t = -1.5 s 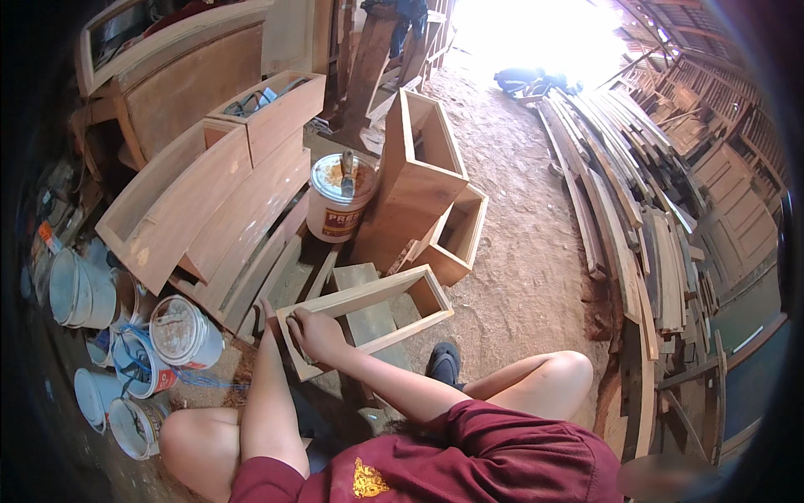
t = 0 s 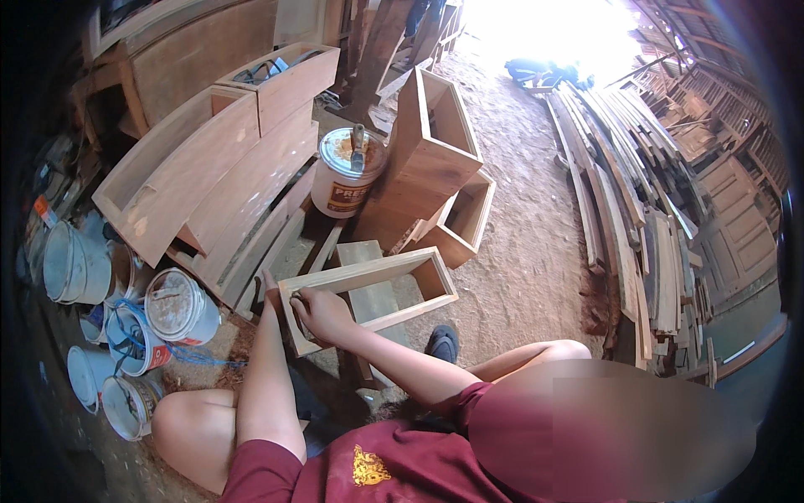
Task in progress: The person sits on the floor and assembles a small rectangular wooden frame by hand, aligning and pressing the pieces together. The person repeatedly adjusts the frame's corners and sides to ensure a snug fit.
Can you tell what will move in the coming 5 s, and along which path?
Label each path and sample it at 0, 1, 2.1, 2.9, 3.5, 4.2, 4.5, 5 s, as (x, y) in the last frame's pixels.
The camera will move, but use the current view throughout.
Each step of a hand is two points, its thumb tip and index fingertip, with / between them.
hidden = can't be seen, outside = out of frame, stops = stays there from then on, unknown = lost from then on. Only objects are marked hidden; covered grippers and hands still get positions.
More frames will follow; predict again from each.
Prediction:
folded piece of sandpaper: (299, 309) (321, 304) (311, 312) (310, 311) (306, 315) (308, 317) (306, 320) (306, 324)
right hand: (294, 299)/(304, 304) (319, 300)/(317, 285) (301, 293)/(302, 299) (300, 292)/(305, 295) (298, 297)/(308, 300) (305, 320)/(315, 318) (307, 325)/(310, 321) (328, 338)/(311, 334)

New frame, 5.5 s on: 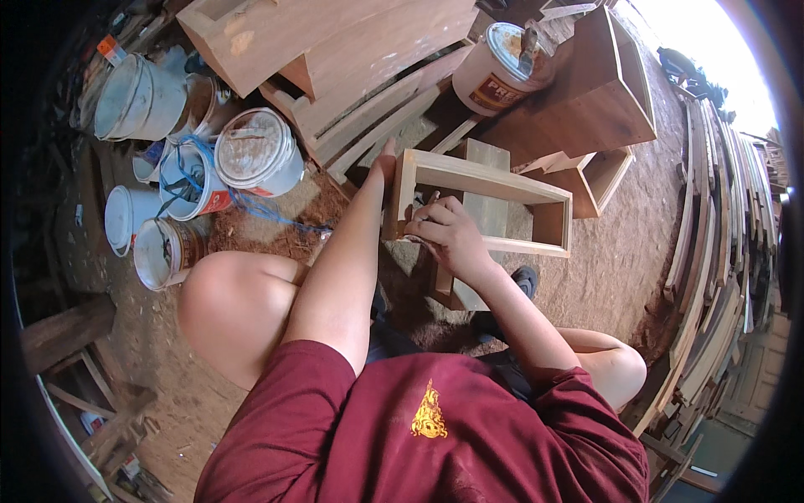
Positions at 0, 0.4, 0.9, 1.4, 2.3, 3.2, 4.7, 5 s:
small rectangular wooden frame: (481, 202) (480, 202) (470, 198) (478, 210) (470, 211) (462, 217) stops
folded piece of sandpaper: (417, 221) (412, 222) (428, 220) (607, 210) (555, 229) (549, 219) (609, 393) (663, 377)
left hand: (394, 128)/(406, 157) (394, 129)/(405, 157) (375, 134)/(380, 161) (480, 129)/(454, 104) (472, 194)/(462, 177) (470, 196)/(458, 182) (463, 193)/(457, 156) (544, 210)/(557, 176)
right hand: (421, 236)/(414, 226) (421, 234)/(412, 227) (433, 227)/(425, 217) (605, 200)/(598, 206) (565, 214)/(556, 221) (561, 196)/(544, 201) (602, 388)/(596, 388) (615, 386)/(612, 370)

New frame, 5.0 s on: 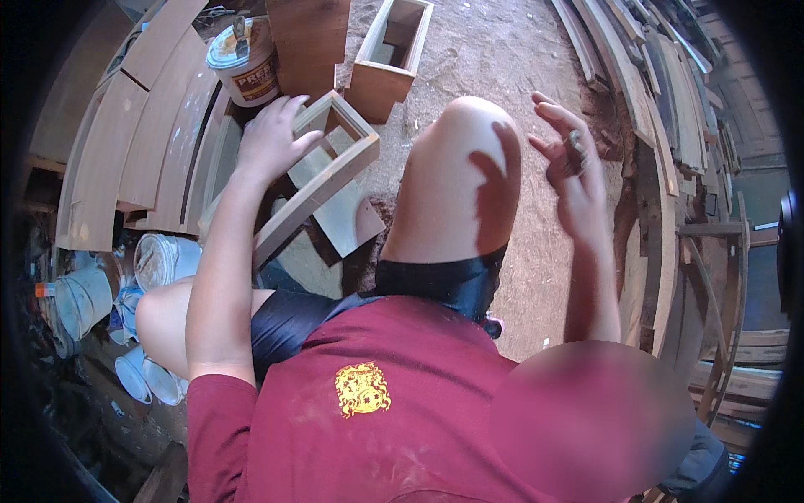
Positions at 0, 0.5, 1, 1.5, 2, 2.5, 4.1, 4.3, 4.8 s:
folded piece of sandpaper: (574, 152) (496, 299) (525, 294) (476, 198) (388, 70) (364, 112) (365, 118) (378, 115) (372, 124)
left hand: (316, 127)/(304, 96) (443, 338)/(443, 330) (432, 375)/(460, 359) (434, 363)/(455, 347) (207, 265)/(188, 237) (313, 139)/(275, 119) (181, 263)/(220, 281) (206, 259)/(242, 285) (303, 150)/(278, 140)
right hand: (513, 210)/(490, 196) (493, 301)/(475, 305) (529, 307)/(518, 307) (579, 163)/(573, 154) (376, 71)/(384, 78) (358, 104)/(364, 108) (359, 118)/(368, 113) (366, 107)/(365, 114) (365, 113)/(374, 116)

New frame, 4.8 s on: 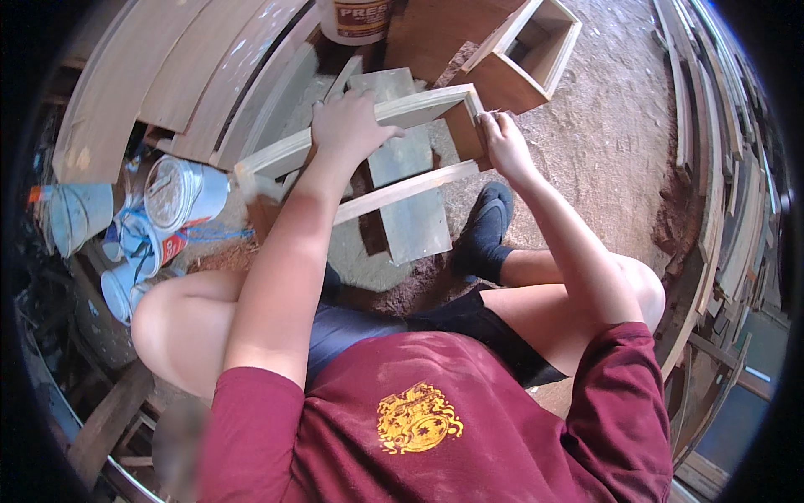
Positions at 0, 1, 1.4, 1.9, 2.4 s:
left hand: (397, 128)/(369, 101) (395, 132)/(371, 119) (397, 132)/(374, 116) stops

